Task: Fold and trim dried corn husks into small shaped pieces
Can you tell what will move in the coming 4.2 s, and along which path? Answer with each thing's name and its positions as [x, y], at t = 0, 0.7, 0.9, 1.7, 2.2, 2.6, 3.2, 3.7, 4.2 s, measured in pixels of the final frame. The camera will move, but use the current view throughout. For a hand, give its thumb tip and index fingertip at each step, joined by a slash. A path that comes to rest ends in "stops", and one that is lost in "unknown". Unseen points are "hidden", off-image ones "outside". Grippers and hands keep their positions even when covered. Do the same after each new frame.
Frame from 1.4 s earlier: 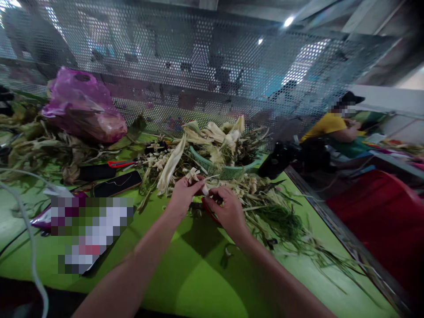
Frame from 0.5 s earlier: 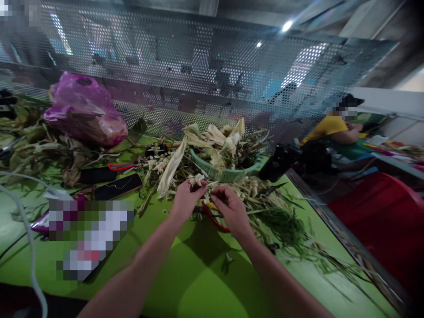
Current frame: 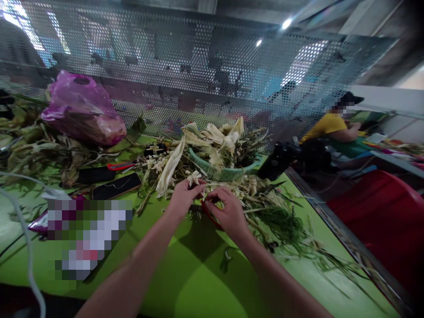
small folded corn husk piece: [195, 180] [204, 179] [210, 184] [218, 188] [214, 189] [216, 188] [207, 181] [206, 183] [198, 176]
left hand: [207, 186]/[205, 183] [210, 190]/[206, 184] [213, 197]/[212, 186] [216, 199]/[213, 199] [213, 194]/[210, 197] [209, 188]/[210, 186] [212, 190]/[208, 188] [212, 191]/[207, 191] [204, 182]/[201, 182]
right hand: [208, 201]/[208, 200] [212, 194]/[213, 196] [214, 192]/[213, 190] [221, 187]/[222, 189] [216, 191]/[214, 189] [219, 188]/[217, 186] [213, 193]/[211, 190] [216, 190]/[217, 192] [209, 197]/[209, 200]

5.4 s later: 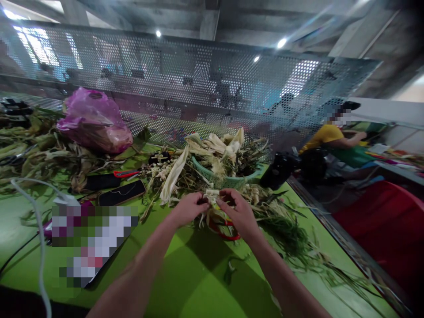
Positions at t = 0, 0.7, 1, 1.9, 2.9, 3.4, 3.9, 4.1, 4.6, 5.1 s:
small folded corn husk piece: [211, 196] [217, 200] [218, 198] [215, 195] [215, 196] [196, 185] [191, 180] [193, 182] [197, 186] [197, 188]
red and yellow handled scissors: [220, 225] [220, 225] [220, 225] [220, 225] [220, 225] [211, 219] [237, 215] [232, 210] [231, 213] [228, 217]
left hand: [211, 206]/[209, 208] [219, 207]/[216, 210] [219, 205]/[218, 208] [217, 199]/[216, 197] [218, 201]/[217, 198] [200, 183]/[200, 182] [193, 179]/[192, 181] [196, 181]/[194, 184] [204, 187]/[201, 188] [204, 191]/[202, 191]
right hand: [218, 199]/[218, 193] [221, 198]/[223, 200] [221, 198]/[221, 199] [219, 199]/[220, 200] [219, 199]/[220, 201] [233, 230]/[224, 218] [242, 226]/[236, 204] [233, 220]/[227, 200] [228, 216]/[219, 202] [225, 219]/[215, 207]

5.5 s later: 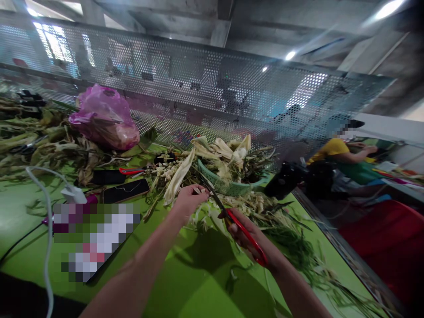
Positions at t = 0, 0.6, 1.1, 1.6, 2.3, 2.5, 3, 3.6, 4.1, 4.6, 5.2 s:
small folded corn husk piece: [202, 191] [201, 189] [202, 190] [201, 190] [212, 194] [213, 194] [217, 196] [216, 195] [212, 192] [211, 195] [204, 190]
left hand: [210, 195]/[208, 194] [210, 191]/[206, 192] [210, 193]/[207, 193] [211, 192]/[207, 194] [210, 191]/[211, 190] [213, 194]/[211, 192] [219, 200]/[217, 197] [216, 202]/[218, 200] [217, 196]/[213, 194] [215, 196]/[212, 199] [209, 190]/[205, 192]

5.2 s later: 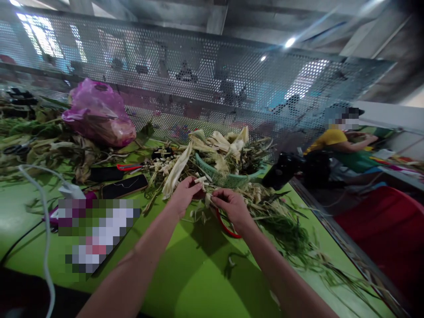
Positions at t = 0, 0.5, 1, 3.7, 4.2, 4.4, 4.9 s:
small folded corn husk piece: [201, 183] [197, 180] [182, 169] hidden hidden hidden hidden
left hand: [206, 183]/[202, 185] [201, 180]/[198, 181] [188, 170]/[186, 170] unknown
right hand: [211, 198]/[212, 198] [210, 203]/[210, 201] [206, 234]/[203, 231] unknown

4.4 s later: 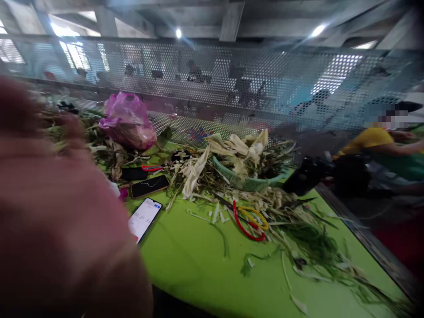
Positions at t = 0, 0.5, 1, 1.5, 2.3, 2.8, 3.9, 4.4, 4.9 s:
long pale corn husk: [195, 172] [196, 168] [217, 160] [225, 165] [228, 168] [226, 172] [246, 183] [255, 181] [244, 198]
split corn husk strip: hidden hidden hidden hidden hidden [210, 169] [189, 162] [188, 165] [188, 172]

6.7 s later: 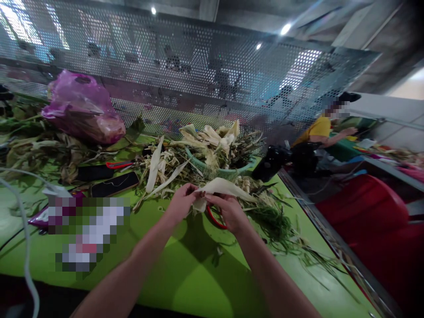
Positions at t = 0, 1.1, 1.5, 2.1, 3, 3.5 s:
long pale corn husk: [219, 189] [212, 181] [209, 176] [204, 184] [206, 188] [207, 188]
left hand: [203, 191]/[200, 194] [206, 193]/[207, 195] [209, 195]/[212, 195] [205, 193]/[203, 193] [205, 196]/[201, 199] [204, 196]/[202, 199]
right hand: [207, 194]/[204, 191] [203, 194]/[202, 194] [207, 201]/[206, 199] [207, 197]/[209, 201] stops

